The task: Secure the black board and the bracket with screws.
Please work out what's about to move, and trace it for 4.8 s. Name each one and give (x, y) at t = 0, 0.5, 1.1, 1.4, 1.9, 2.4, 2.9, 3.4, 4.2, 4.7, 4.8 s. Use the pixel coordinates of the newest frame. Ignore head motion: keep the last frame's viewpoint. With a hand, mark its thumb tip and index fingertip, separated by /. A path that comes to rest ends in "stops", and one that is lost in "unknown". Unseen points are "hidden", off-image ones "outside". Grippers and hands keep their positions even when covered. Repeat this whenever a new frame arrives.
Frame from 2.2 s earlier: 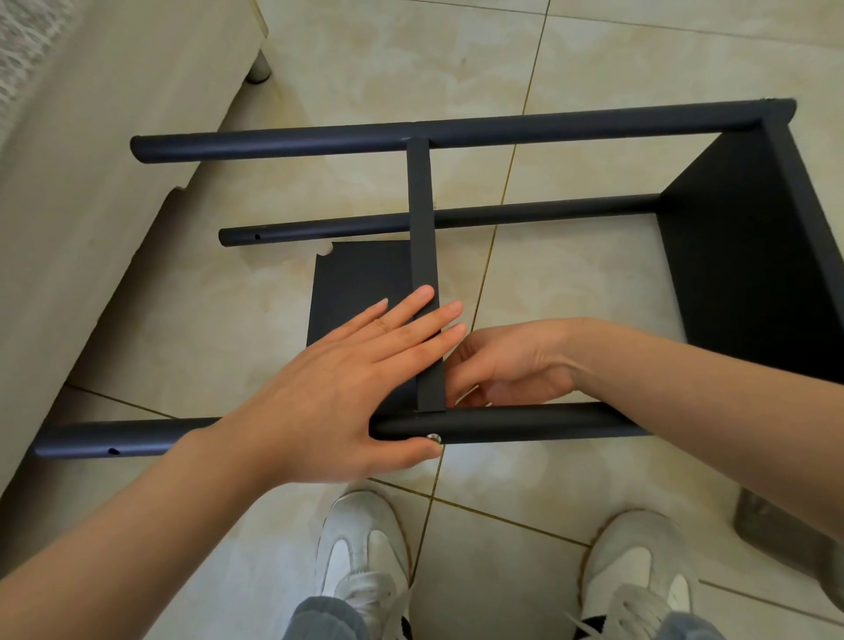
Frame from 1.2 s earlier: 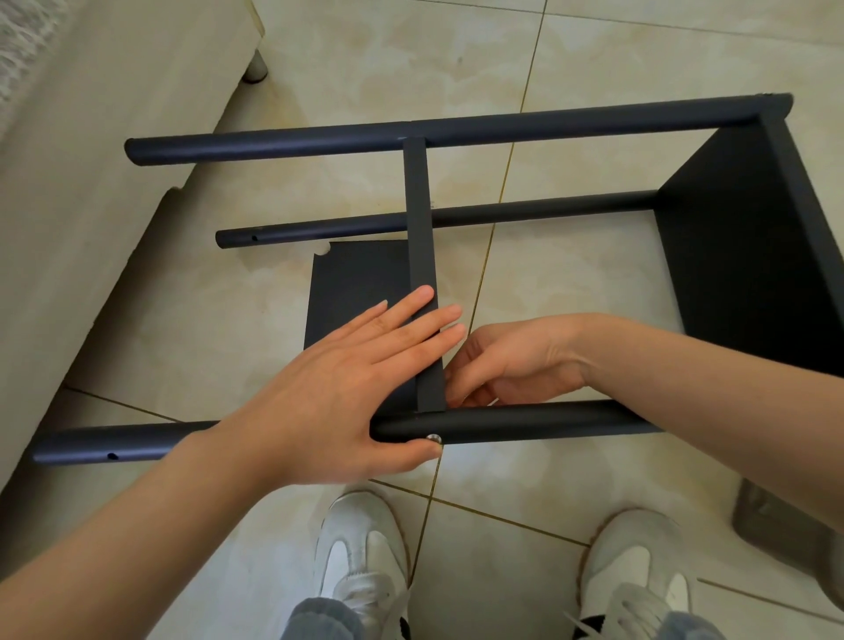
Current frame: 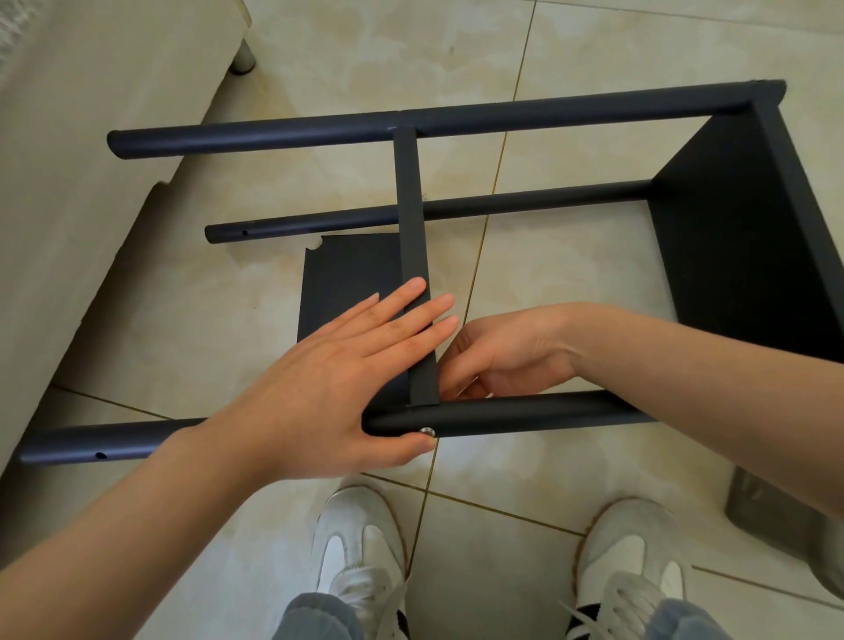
black shelf frame with four poles: (414, 260) (414, 260) (414, 259) (416, 258) (415, 258) (415, 257) (414, 257) (413, 259) (411, 308) stops
left hand: (440, 437)/(456, 309) (440, 435)/(456, 308) (440, 439)/(460, 307) (439, 439)/(459, 312) (439, 437)/(455, 314) (436, 439)/(455, 312) (439, 437)/(455, 310) (437, 438)/(457, 309) (380, 466)/(389, 453) (321, 409)/(311, 401) (328, 408)/(309, 393)
right hand: (429, 397)/(417, 410) (422, 398)/(408, 403) (431, 395)/(408, 402) (428, 396)/(408, 402) (432, 390)/(409, 401) (425, 394)/(414, 409) (425, 398)/(407, 404) (435, 389)/(427, 409) (513, 424)/(480, 401) (518, 408)/(471, 388) (521, 410)/(472, 388)

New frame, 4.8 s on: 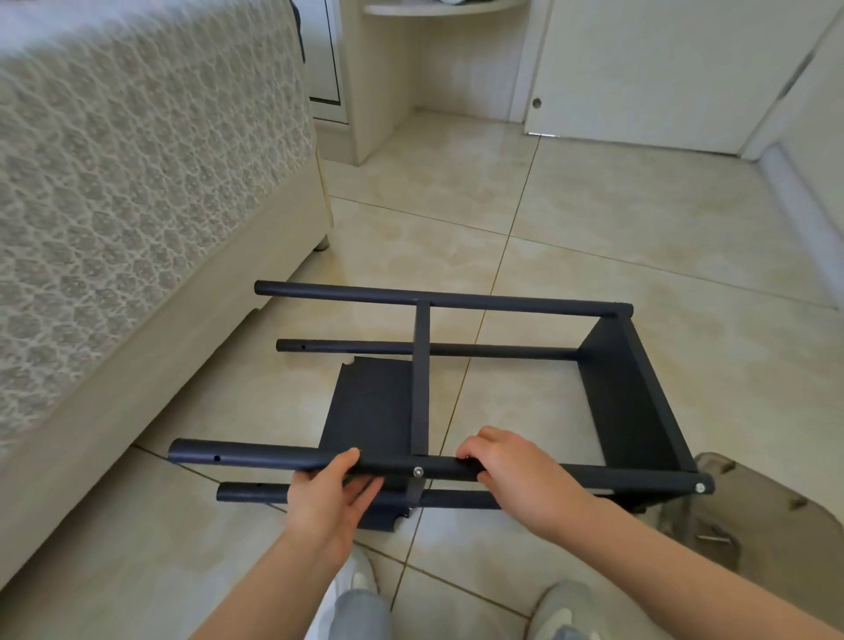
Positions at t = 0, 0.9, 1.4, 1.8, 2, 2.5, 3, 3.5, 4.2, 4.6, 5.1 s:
black shelf frame with four poles: (421, 396) (438, 340) (529, 269) (584, 277) (647, 291) (735, 347) (677, 341) (650, 317) (634, 332) (633, 339) (628, 326)
left hand: (358, 454)/(344, 447) (377, 330)/(355, 318) (483, 220)/(454, 187) (535, 249)/(506, 194) (562, 274)/(552, 213) (604, 357)/(601, 298) (569, 353)/(583, 288) (472, 276)/(488, 200) (433, 282)/(436, 227) (423, 316)/(403, 329) (669, 407)/(671, 380)
right hand: (478, 469)/(449, 453) (506, 398)/(491, 384) (536, 395)/(544, 371) (552, 440)/(554, 411) (665, 377)/(661, 358) outside outside outside outside outside outside

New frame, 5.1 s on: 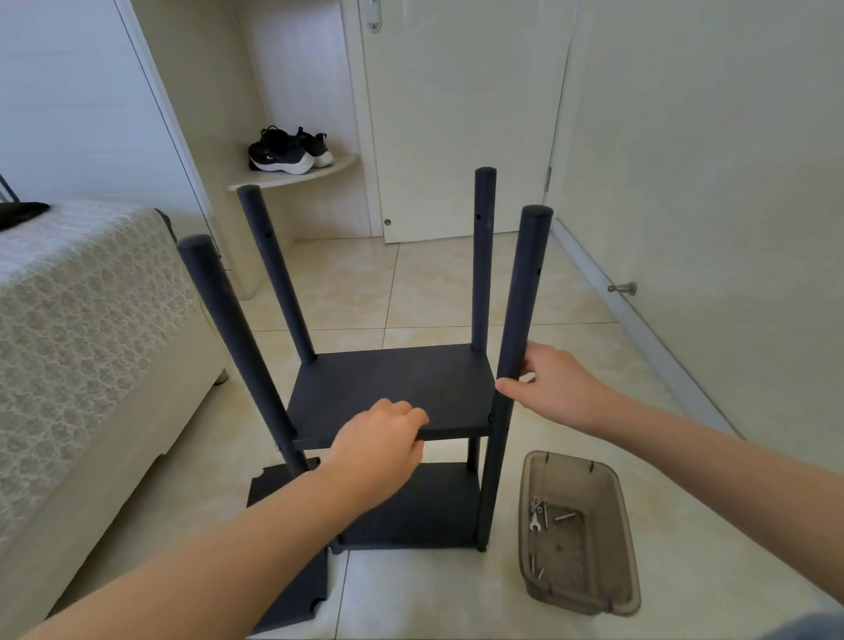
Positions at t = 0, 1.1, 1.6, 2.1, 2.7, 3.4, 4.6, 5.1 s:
silver screw: (541, 573) (541, 573) (541, 573) (541, 573) (541, 573) hidden hidden (561, 461)
left hand: (423, 429)/(430, 412) (486, 444)/(489, 380) (512, 437)/(488, 379) (512, 437)/(491, 377) (514, 435)/(493, 382) (515, 437)/(494, 381) (513, 436)/(492, 380) (504, 442)/(495, 385)
right hand: (493, 376)/(494, 354) (498, 389)/(495, 359) (499, 392)/(508, 370) (578, 492)/(576, 484) (537, 567)/(538, 563) (546, 583)/(550, 583) (564, 508)/(561, 504) (566, 467)/(564, 474)

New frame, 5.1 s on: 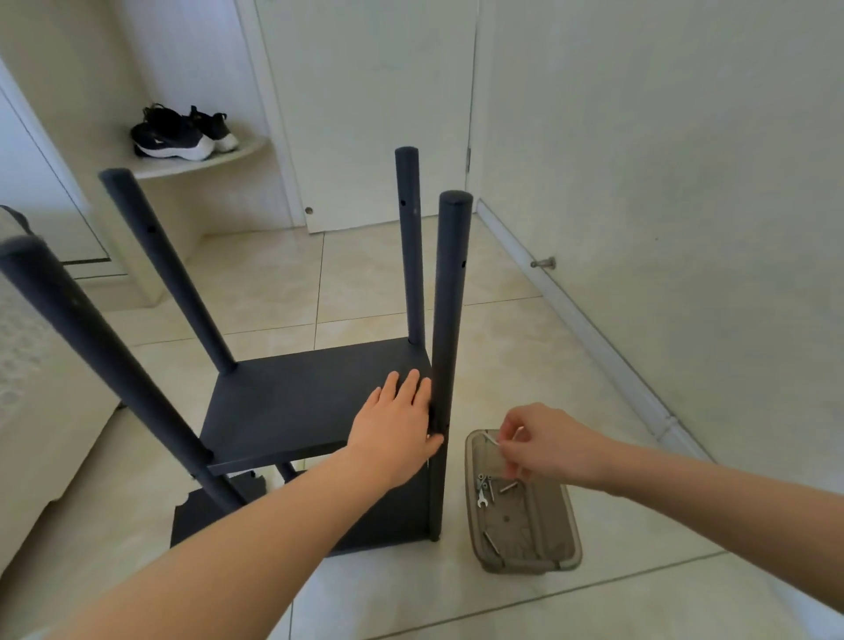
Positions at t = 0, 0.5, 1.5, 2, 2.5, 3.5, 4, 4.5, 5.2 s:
silver screw: (493, 441) (466, 429) (453, 429) stops
left hand: (441, 428)/(428, 371) (422, 439)/(423, 458) (424, 420)/(425, 422) (424, 419)/(430, 419) (424, 421)/(429, 422) (424, 420)/(428, 424) (415, 412)/(429, 418) (412, 411)/(424, 418) (412, 412)/(419, 423)
right hand: (500, 444)/(499, 451) (470, 429)/(468, 442) (447, 427)/(451, 436) (456, 437)/(454, 438) (460, 427)/(456, 437) (448, 423)/(451, 426) (455, 427)/(449, 422) (447, 423)/(447, 421) (446, 426)/(436, 389)

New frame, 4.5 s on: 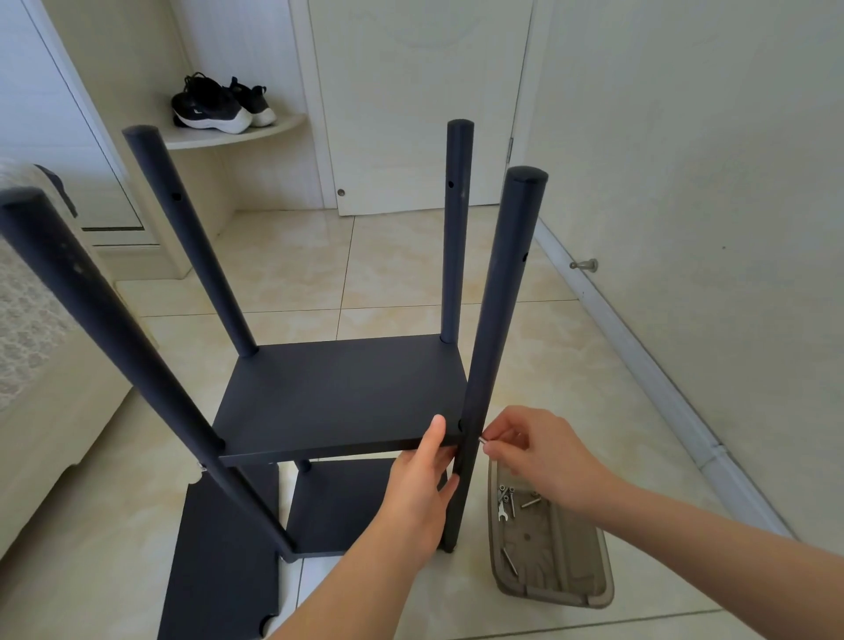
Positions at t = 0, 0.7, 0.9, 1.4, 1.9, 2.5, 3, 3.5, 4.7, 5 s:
left hand: (442, 419)/(454, 427) (441, 419)/(447, 431) (442, 419)/(451, 432) (438, 416)/(455, 429) (439, 416)/(447, 428) (443, 426)/(439, 430) (444, 428)/(443, 432) (443, 426)/(442, 428) (451, 437)/(439, 375) (469, 439)/(443, 380)
right hand: (481, 437)/(481, 435) (479, 440)/(470, 398) (480, 437)/(467, 399) (475, 443)/(455, 406) (476, 432)/(459, 394) (473, 433)/(458, 390) (478, 433)/(459, 394) (475, 431)/(456, 397) (470, 427)/(456, 401) (473, 426)/(458, 392)

